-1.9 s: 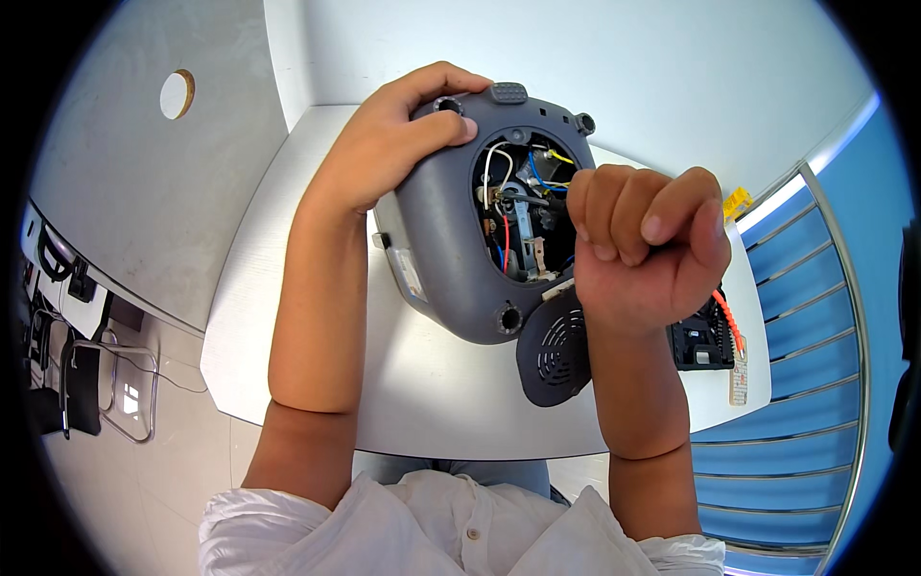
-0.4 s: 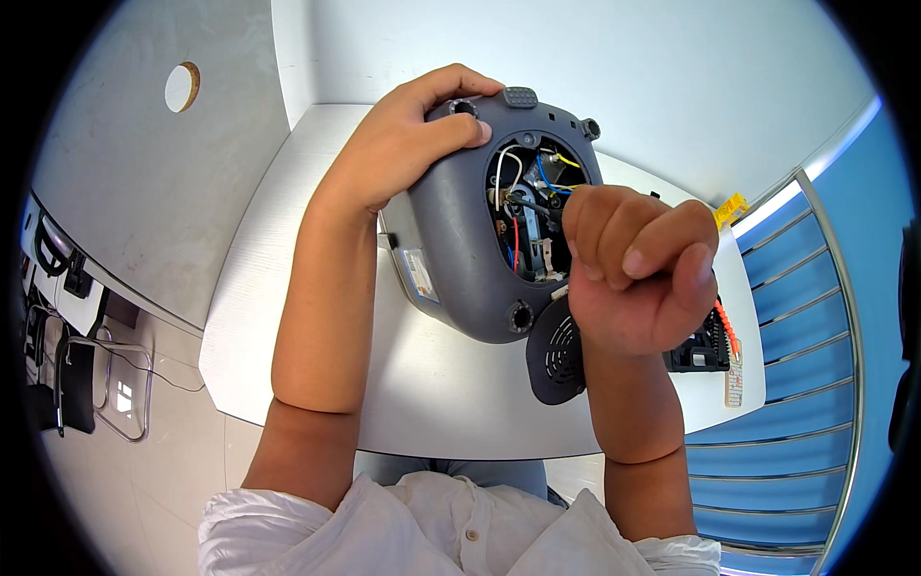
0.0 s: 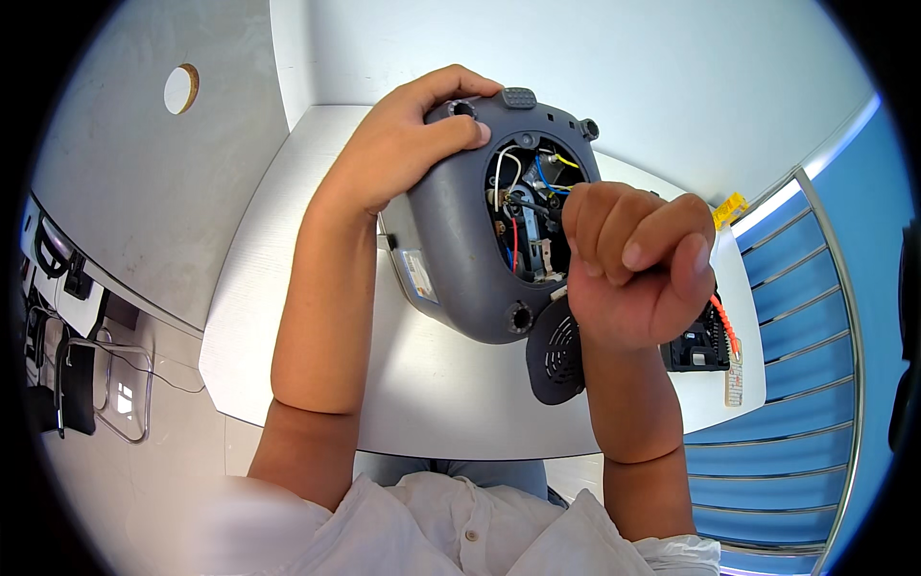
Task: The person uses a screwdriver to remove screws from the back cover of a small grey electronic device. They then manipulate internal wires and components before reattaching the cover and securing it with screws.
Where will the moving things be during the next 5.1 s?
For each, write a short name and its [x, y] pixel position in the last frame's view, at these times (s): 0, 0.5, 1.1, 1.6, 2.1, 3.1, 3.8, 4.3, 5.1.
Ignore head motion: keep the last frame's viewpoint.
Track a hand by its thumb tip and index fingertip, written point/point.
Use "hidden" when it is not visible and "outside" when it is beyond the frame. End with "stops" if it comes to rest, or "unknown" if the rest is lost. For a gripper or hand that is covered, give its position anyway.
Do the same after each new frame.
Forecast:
grey rice cooker: [492, 213] [498, 222] [505, 224] [502, 219] [493, 208] [529, 267] [594, 300] [538, 226] [478, 202]
black-handled screwdriver: [553, 213] [569, 219] [562, 220] [545, 208] [571, 204] [615, 278] [614, 313] [550, 311] [572, 292]
round grey vented cover: [561, 350] [561, 350] [561, 350] [561, 350] [561, 350] [561, 350] [561, 350] [561, 350] [463, 382]
left hand: [477, 133]/[494, 101] [485, 141]/[505, 105] [489, 146]/[510, 108] [487, 141]/[506, 106] [472, 135]/[488, 101] [541, 250]/[541, 131] [579, 285]/[625, 188] [559, 193]/[574, 150] [388, 187]/[428, 186]
right hand: [701, 244]/[634, 263] [687, 197]/[666, 184] [650, 225]/[658, 226] [630, 241]/[630, 267] [593, 229]/[617, 219] [616, 274]/[636, 315] [618, 327]/[639, 336] [549, 327]/[573, 325] [557, 293]/[560, 258]

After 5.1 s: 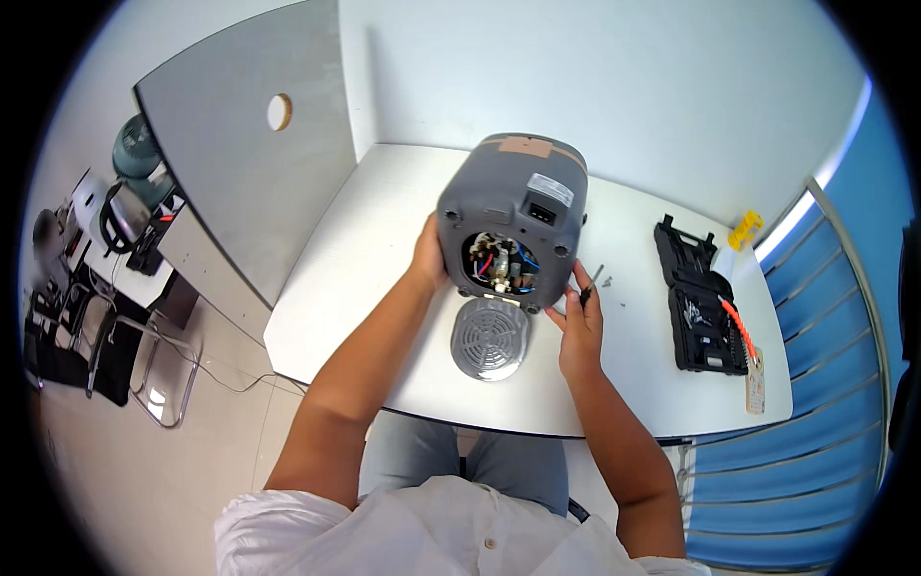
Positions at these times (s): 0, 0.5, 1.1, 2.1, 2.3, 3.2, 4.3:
grey rice cooker: [511, 219] [510, 224] [495, 253] [474, 247] [468, 253] [463, 255] [467, 247]
black-handled screwdriver: [587, 291] [608, 243] [598, 230] [602, 271] [606, 278] [601, 292] [604, 381]
round grey vented cover: [489, 338] [537, 331] [542, 312] [532, 361] [525, 370] [506, 376] [535, 359]
left hand: [440, 207]/[473, 209] [437, 198]/[424, 170] [423, 228]/[411, 195] [353, 211]/[404, 184] [337, 227]/[395, 183] [329, 214]/[392, 175] [347, 216]/[401, 173]
right hand: [573, 290]/[578, 265] [595, 244]/[586, 223] [580, 233]/[566, 229] [585, 268]/[567, 245] [587, 274]/[570, 244] [582, 285]/[569, 250] [601, 383]/[589, 347]

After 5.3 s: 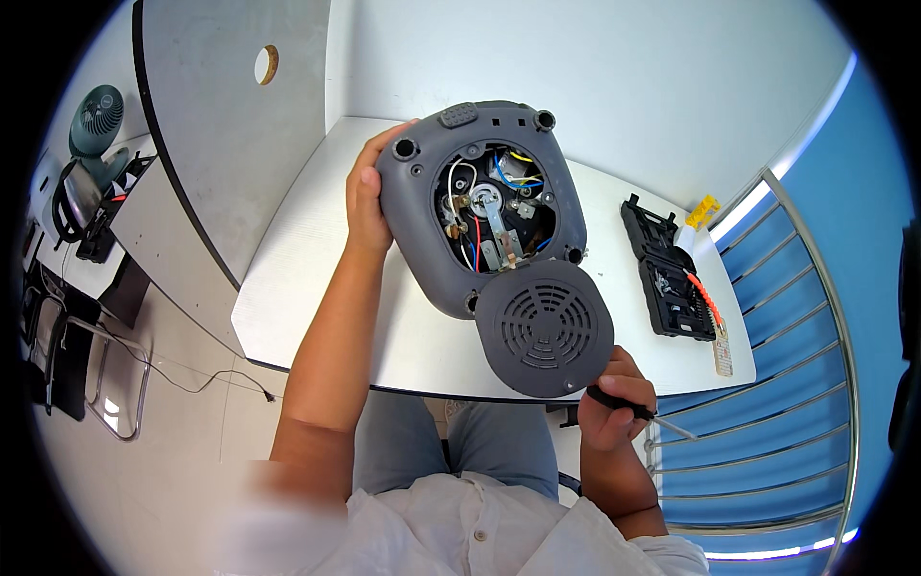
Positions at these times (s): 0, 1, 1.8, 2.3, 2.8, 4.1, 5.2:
grey rice cooker: [481, 210] [487, 219] [466, 215] [436, 222] [444, 226] [489, 224] [487, 224]
black-handled screwdriver: [642, 412] [628, 421] [569, 407] [563, 411] [555, 420] [554, 313] [562, 199]
round grey vented cover: [545, 328] [542, 346] [507, 343] [487, 356] [484, 364] [508, 237] [501, 232]
left hand: [362, 165]/[410, 129] [371, 171]/[421, 131] [337, 167]/[386, 127] [313, 175]/[378, 139] [317, 179]/[381, 141] [374, 179]/[429, 134] [371, 179]/[422, 133]
right hand: [620, 421]/[603, 380] [611, 433]/[589, 388] [549, 411]/[533, 384] [536, 410]/[526, 386] [523, 417]/[518, 395] [522, 306]/[522, 252] [571, 213]/[571, 193]

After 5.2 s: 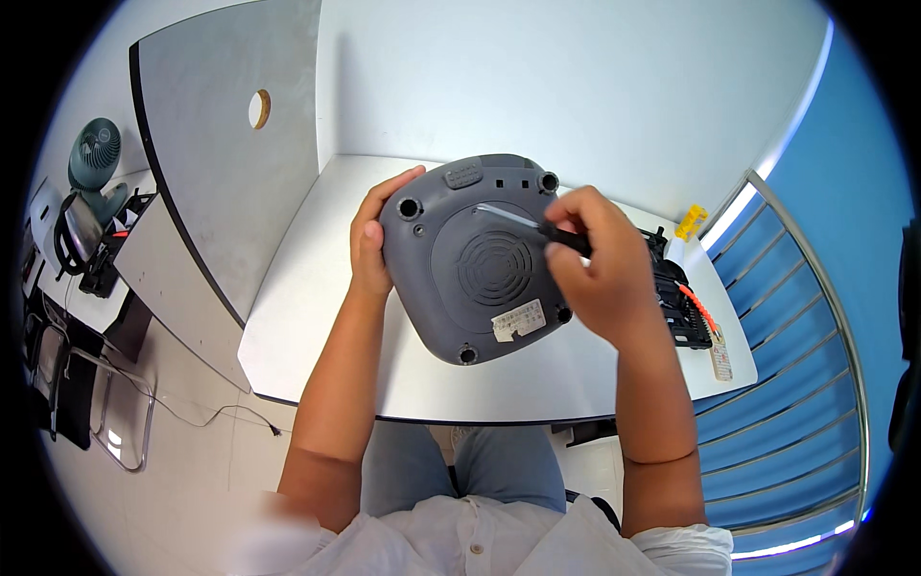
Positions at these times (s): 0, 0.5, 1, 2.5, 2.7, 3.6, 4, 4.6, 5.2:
grey rice cooker: [479, 258] [479, 258] [482, 260] [494, 262] [502, 256] [542, 268] [553, 280] [538, 255] [530, 254]
black-handled screwdriver: [547, 230] [522, 264] [489, 297] [509, 295] [509, 287] [526, 283] [539, 292] [537, 305] [591, 339]
round grey vented cover: [492, 265] [491, 263] [497, 265] [506, 270] [505, 263] [515, 269] [529, 279] [528, 293] [537, 323]
left hand: [368, 222]/[414, 174] [371, 218]/[418, 172] [373, 219]/[421, 174] [396, 244]/[426, 179] [437, 241]/[423, 157] [511, 192]/[520, 176] [535, 209]/[542, 188] [536, 260]/[547, 233] [524, 270]/[532, 241]
right hand: [556, 243]/[555, 224] [537, 264]/[516, 256] [517, 300]/[510, 291] [524, 312]/[518, 296] [522, 303]/[519, 289] [532, 303]/[537, 292] [544, 313]/[550, 301] [548, 318]/[545, 306] [583, 337]/[584, 318]

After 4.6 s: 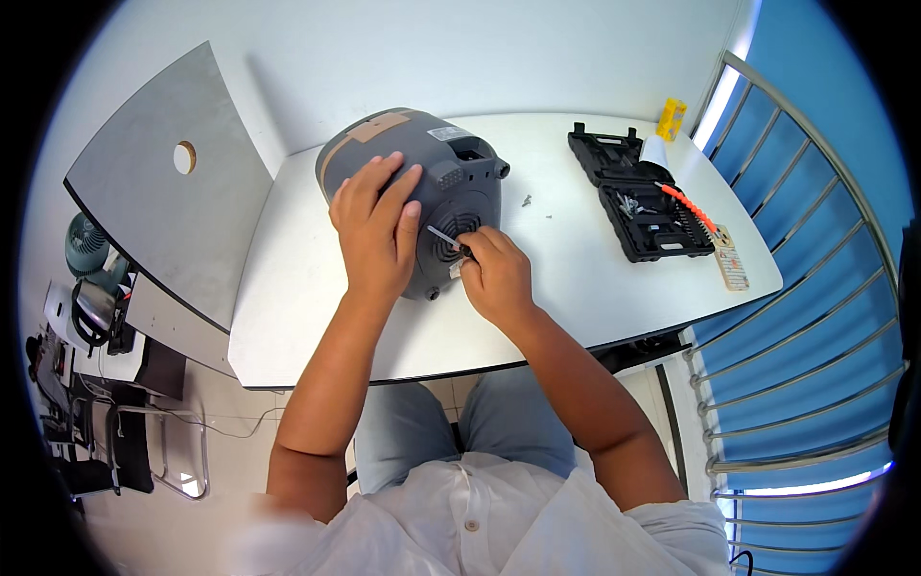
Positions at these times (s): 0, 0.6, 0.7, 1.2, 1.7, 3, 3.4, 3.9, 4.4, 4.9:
grey rice cooker: [413, 194] [402, 197] [402, 197] [403, 195] [407, 172] [409, 185] [410, 184] [404, 178] stops
black-handled screwdriver: [456, 243] [511, 267] [530, 234] [579, 233] [541, 187] [508, 183] [490, 182] stops
round grey vented cover: [456, 233] [460, 263] [477, 247] stops
small metal screw: [525, 202] [525, 202] [525, 202] [525, 202] [525, 202] [493, 190] [474, 187] stops
left hand: [410, 200]/[416, 169] [401, 214]/[401, 183] [399, 214]/[400, 184] [372, 206]/[377, 179] [375, 192]/[358, 153] [359, 196]/[338, 148] [365, 196]/[347, 147] [417, 208]/[350, 150] stops
right hand: [473, 254]/[465, 242] [505, 267]/[491, 245] [520, 241]/[507, 214] [569, 243]/[558, 232] [545, 195]/[535, 192] [496, 194]/[499, 190] [478, 191]/[484, 188] stops

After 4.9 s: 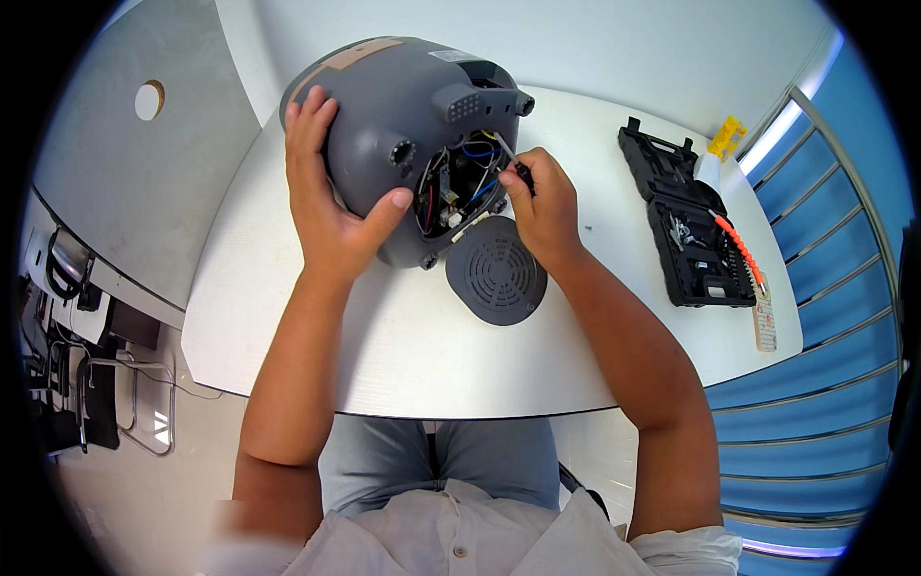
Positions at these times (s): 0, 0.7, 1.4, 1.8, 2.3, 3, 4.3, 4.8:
grey rice cooker: [406, 147] [409, 151] [408, 152] [409, 148] [409, 151] [407, 152] [436, 153] [393, 145]
black-handled screwdriver: [520, 167] [519, 162] [526, 157] [526, 156] [529, 157] [510, 261] [525, 140] [507, 157]
left hand: [415, 190]/[333, 102] [414, 189]/[331, 100] [417, 187]/[340, 100] [416, 187]/[342, 101] [419, 188]/[341, 102] [419, 189]/[335, 101] [424, 195]/[422, 117] [385, 17]/[389, 13]
right hand: [498, 176]/[514, 168] [496, 171]/[512, 166] [501, 162]/[506, 177] [503, 160]/[506, 178] [508, 160]/[505, 179] [507, 264]/[506, 256] [506, 154]/[509, 155] [487, 165]/[491, 169]

